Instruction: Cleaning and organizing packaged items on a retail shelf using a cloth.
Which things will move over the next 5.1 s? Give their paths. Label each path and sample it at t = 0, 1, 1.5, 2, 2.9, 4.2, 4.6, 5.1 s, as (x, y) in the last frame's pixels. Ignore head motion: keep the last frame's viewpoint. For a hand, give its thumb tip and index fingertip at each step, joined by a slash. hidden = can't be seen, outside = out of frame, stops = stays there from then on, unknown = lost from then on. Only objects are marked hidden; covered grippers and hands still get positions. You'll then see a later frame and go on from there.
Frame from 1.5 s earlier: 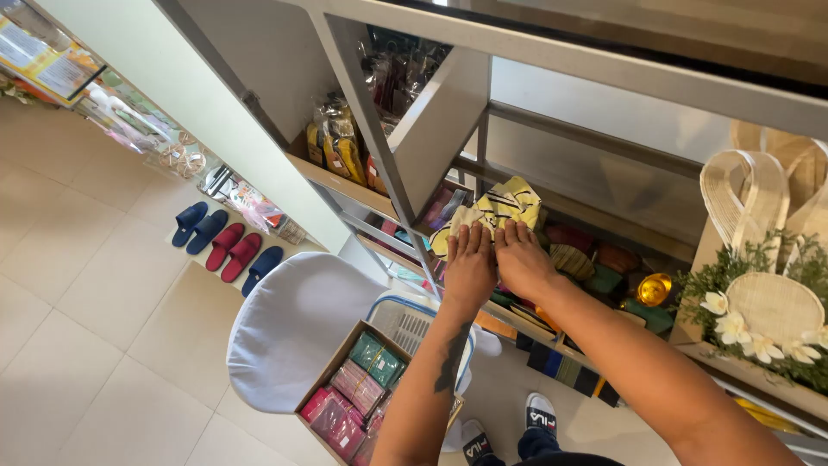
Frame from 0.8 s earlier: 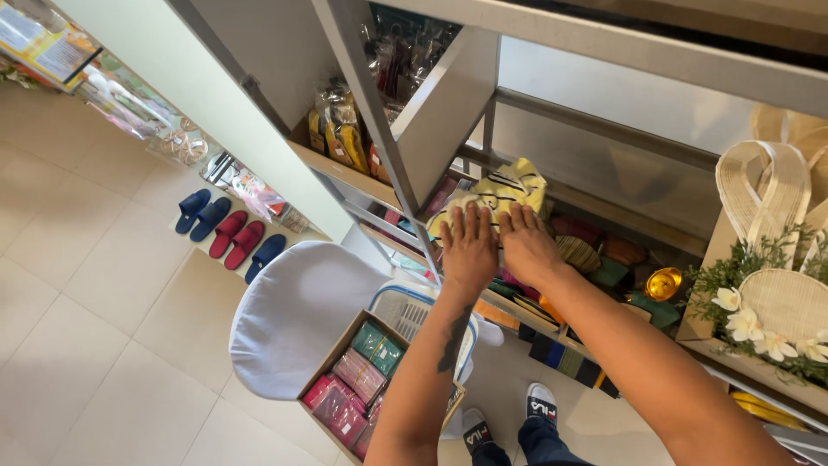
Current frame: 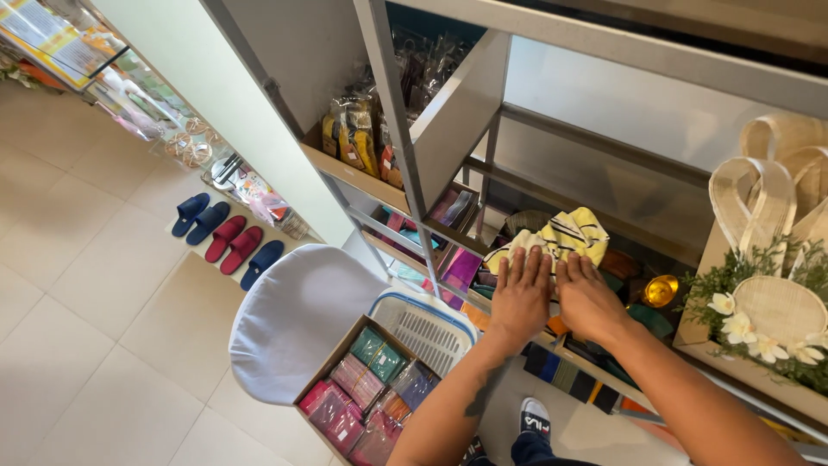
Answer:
yellow striped cloth: (559, 241) (569, 219) (584, 244) (502, 197) (557, 162) (553, 251) (531, 343) (541, 380)
left hand: (552, 286)/(547, 256) (556, 255)/(558, 228) (555, 295)/(557, 271) (515, 245)/(494, 221) (596, 182)/(564, 169) (498, 306)/(525, 308) (464, 333)/(494, 328) (449, 379)/(477, 360)
right hand: (557, 286)/(561, 260) (570, 264)/(572, 236) (576, 264)/(592, 244) (496, 218)/(513, 193) (560, 165)/(578, 142) (539, 298)/(549, 254) (528, 344)/(533, 335) (543, 400)/(544, 350)

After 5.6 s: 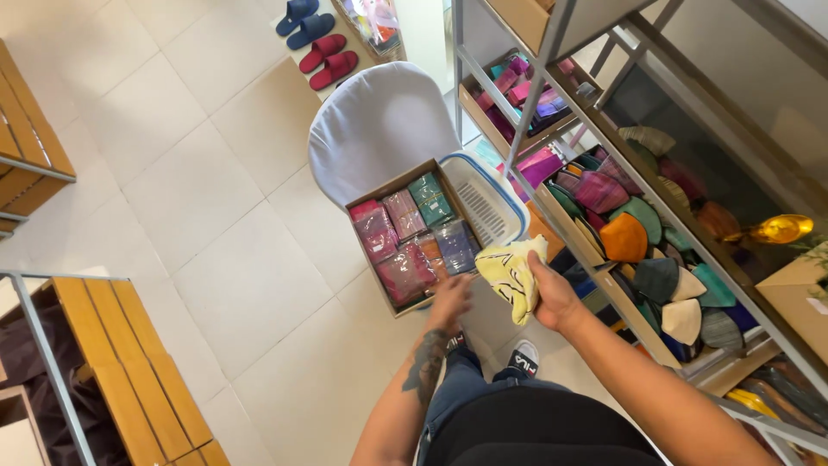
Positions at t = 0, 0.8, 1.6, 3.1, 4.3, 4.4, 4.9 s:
yellow striped cloth: (510, 273) (468, 276) (460, 244) (411, 247) (482, 292) (488, 296) (558, 346)
maroon pouch pack in plastic: (405, 274) (389, 268) (383, 252) (380, 242) (436, 223) (447, 230) (530, 281)
left hand: (471, 274)/(466, 276) (412, 294)/(404, 257) (366, 259)/(355, 237) (364, 222)/(413, 227) (413, 230)/(401, 198) (426, 241)/(416, 221) (508, 284)/(503, 260)
right hand: (530, 252)/(515, 257) (480, 252)/(465, 266) (470, 224)/(461, 228) (406, 294)/(406, 284) (445, 258)/(447, 247) (454, 263)/(457, 251) (527, 312)/(531, 294)

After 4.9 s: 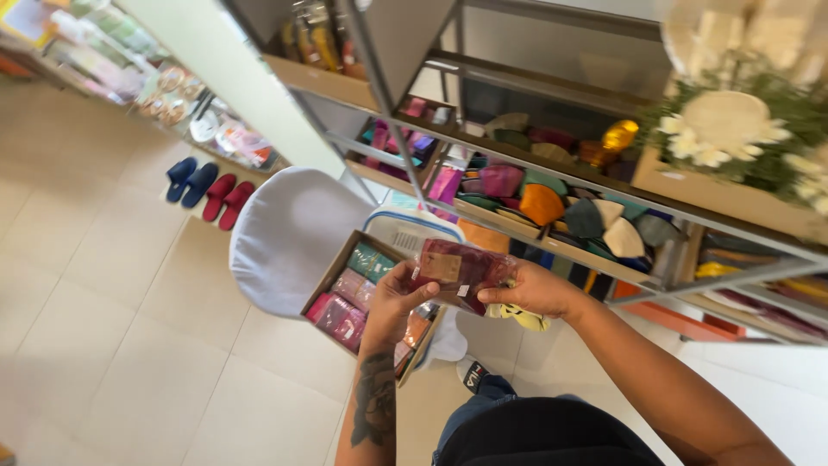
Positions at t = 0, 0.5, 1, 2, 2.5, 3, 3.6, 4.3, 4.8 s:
yellow striped cloth: (520, 313) (654, 389) (722, 419) (819, 271) (812, 273) (768, 297) (748, 297) (768, 317) (767, 326)
maroon pouch pack in plastic: (463, 273) (607, 316) (694, 342) (766, 271) (770, 272) (706, 296) (693, 294) (697, 299) (682, 301)
left hand: (446, 287)/(431, 269) (594, 315)/(585, 304) (683, 340)/(659, 306) (697, 287)/(687, 271) (669, 296)/(670, 284) (658, 307)/(670, 288) (673, 298)/(669, 293) (678, 300)/(680, 292) (674, 300)/(674, 302)
right hand: (479, 300)/(474, 283) (616, 344)/(616, 325) (698, 368)/(708, 350) (803, 302)/(801, 275) (801, 298)/(805, 284) (751, 320)/(754, 297) (732, 312)/(736, 294) (733, 313)/(726, 295) (713, 314)/(708, 302)

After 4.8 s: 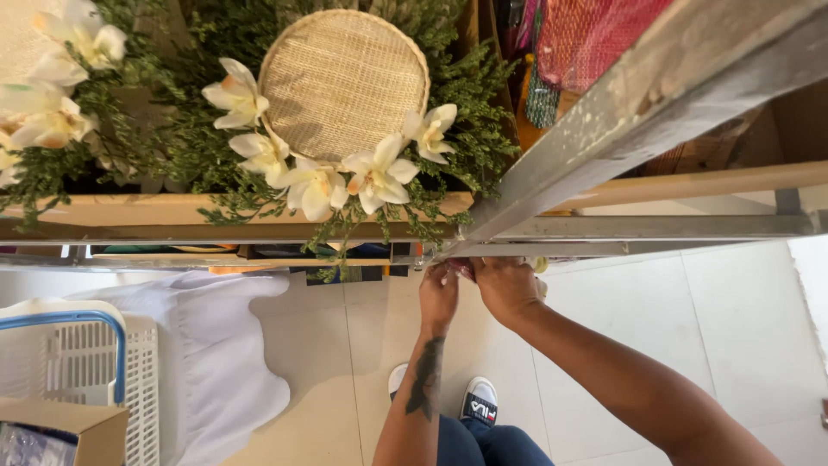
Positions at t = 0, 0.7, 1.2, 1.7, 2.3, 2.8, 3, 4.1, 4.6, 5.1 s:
yellow striped cloth: (538, 265) (513, 258) (505, 256) (497, 219) (498, 211) (537, 248) (533, 245) hidden (526, 257) (513, 318)
maroon pouch pack in plastic: (461, 268) (477, 259) (473, 250) (468, 247) (471, 243) (460, 237) (458, 236) (473, 247) (478, 255) (478, 255)
left hand: (453, 270)/(457, 269) (459, 262)/(448, 249) (460, 274)/(447, 253) (443, 268)/(449, 243) (447, 271)/(455, 246) (444, 262)/(452, 239) (445, 263)/(453, 237) (459, 244)/(465, 243) (459, 267)/(468, 239) (461, 325)/(441, 280)
right hand: (491, 272)/(482, 260) (500, 271)/(493, 251) (488, 268)/(492, 237) (487, 245)/(493, 230) (493, 237)/(496, 227) (472, 238)/(471, 234) (470, 226)/(471, 235) (488, 245)/(482, 251) (540, 283)/(538, 238) (511, 304)/(522, 277)

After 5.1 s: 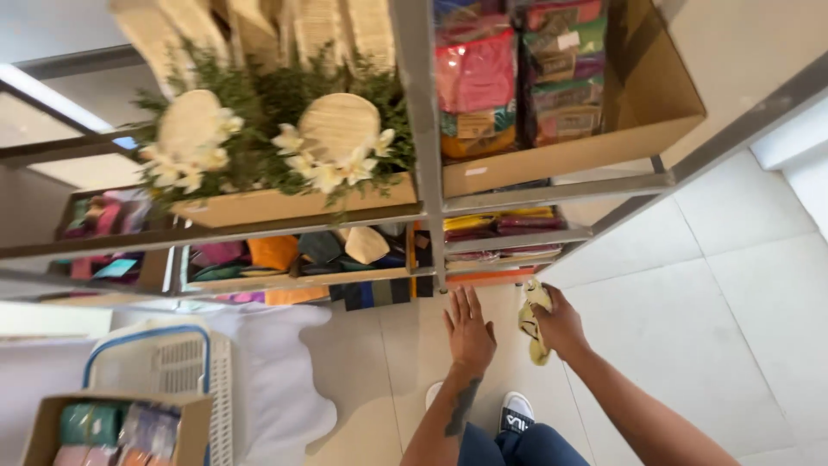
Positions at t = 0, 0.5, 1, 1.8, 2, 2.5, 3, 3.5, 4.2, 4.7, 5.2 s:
yellow striped cloth: (534, 320) (460, 353) (360, 387) outside (192, 460) outside (174, 432) (207, 405) (210, 417) outside outside
orange pouch pack in plastic: (145, 460) (145, 460) (145, 460) (145, 460) (145, 460) (145, 460) (145, 460) (145, 460) outside outside outside
left hand: (490, 328)/(470, 289) (441, 332)/(449, 313) (354, 386)/(372, 361) outside outside outside (221, 463)/(226, 461) (233, 448)/(232, 454) (230, 434)/(233, 445) outside outside
right hand: (531, 307)/(540, 285) (456, 343)/(439, 325) (351, 410)/(341, 381) outside/(183, 439) (175, 459)/(168, 437) (135, 457)/(137, 448) (156, 420)/(164, 412) (197, 394)/(206, 388) (199, 412)/(207, 405) outside outside

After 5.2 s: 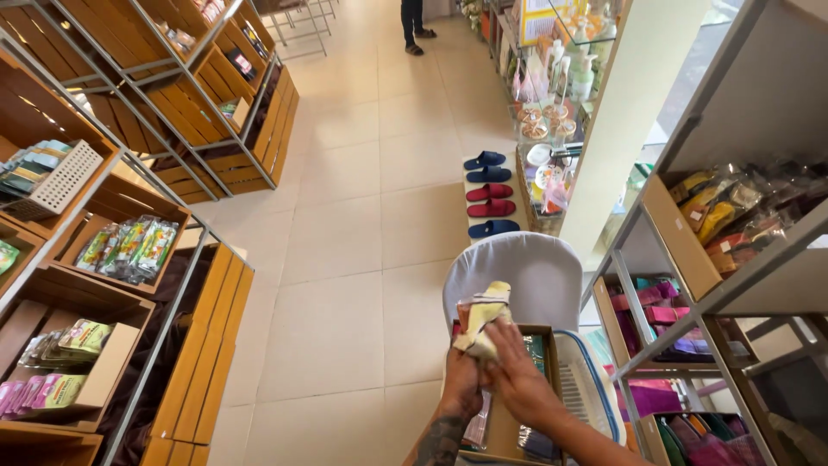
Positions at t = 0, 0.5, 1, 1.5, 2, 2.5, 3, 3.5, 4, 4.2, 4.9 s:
yellow striped cloth: (484, 320) (525, 335) (502, 318) (502, 319) (493, 340) (507, 343) (527, 338) (527, 311) (486, 334) (491, 340) (497, 304)
orange pouch pack in plastic: (467, 324) (495, 337) (474, 330) (473, 329) (479, 318) (480, 318) (475, 324) (494, 341) (486, 342) (485, 338) (505, 363)
left hand: (477, 330)/(487, 322) (491, 328)/(472, 307) (445, 313)/(497, 309) (441, 309)/(500, 304) (451, 308)/(515, 307) (460, 310)/(506, 306) (448, 309)/(471, 301) (463, 315)/(481, 312) (466, 318)/(478, 319) (473, 314)/(477, 322) (477, 325)/(496, 322)
right hand: (491, 363)/(487, 325) (515, 336)/(510, 323) (491, 355)/(500, 305) (494, 359)/(498, 308) (486, 391)/(491, 332) (503, 382)/(505, 338) (520, 367)/(520, 329) (522, 338)/(516, 310) (508, 352)/(495, 338) (508, 363)/(494, 347) (501, 317)/(501, 286)

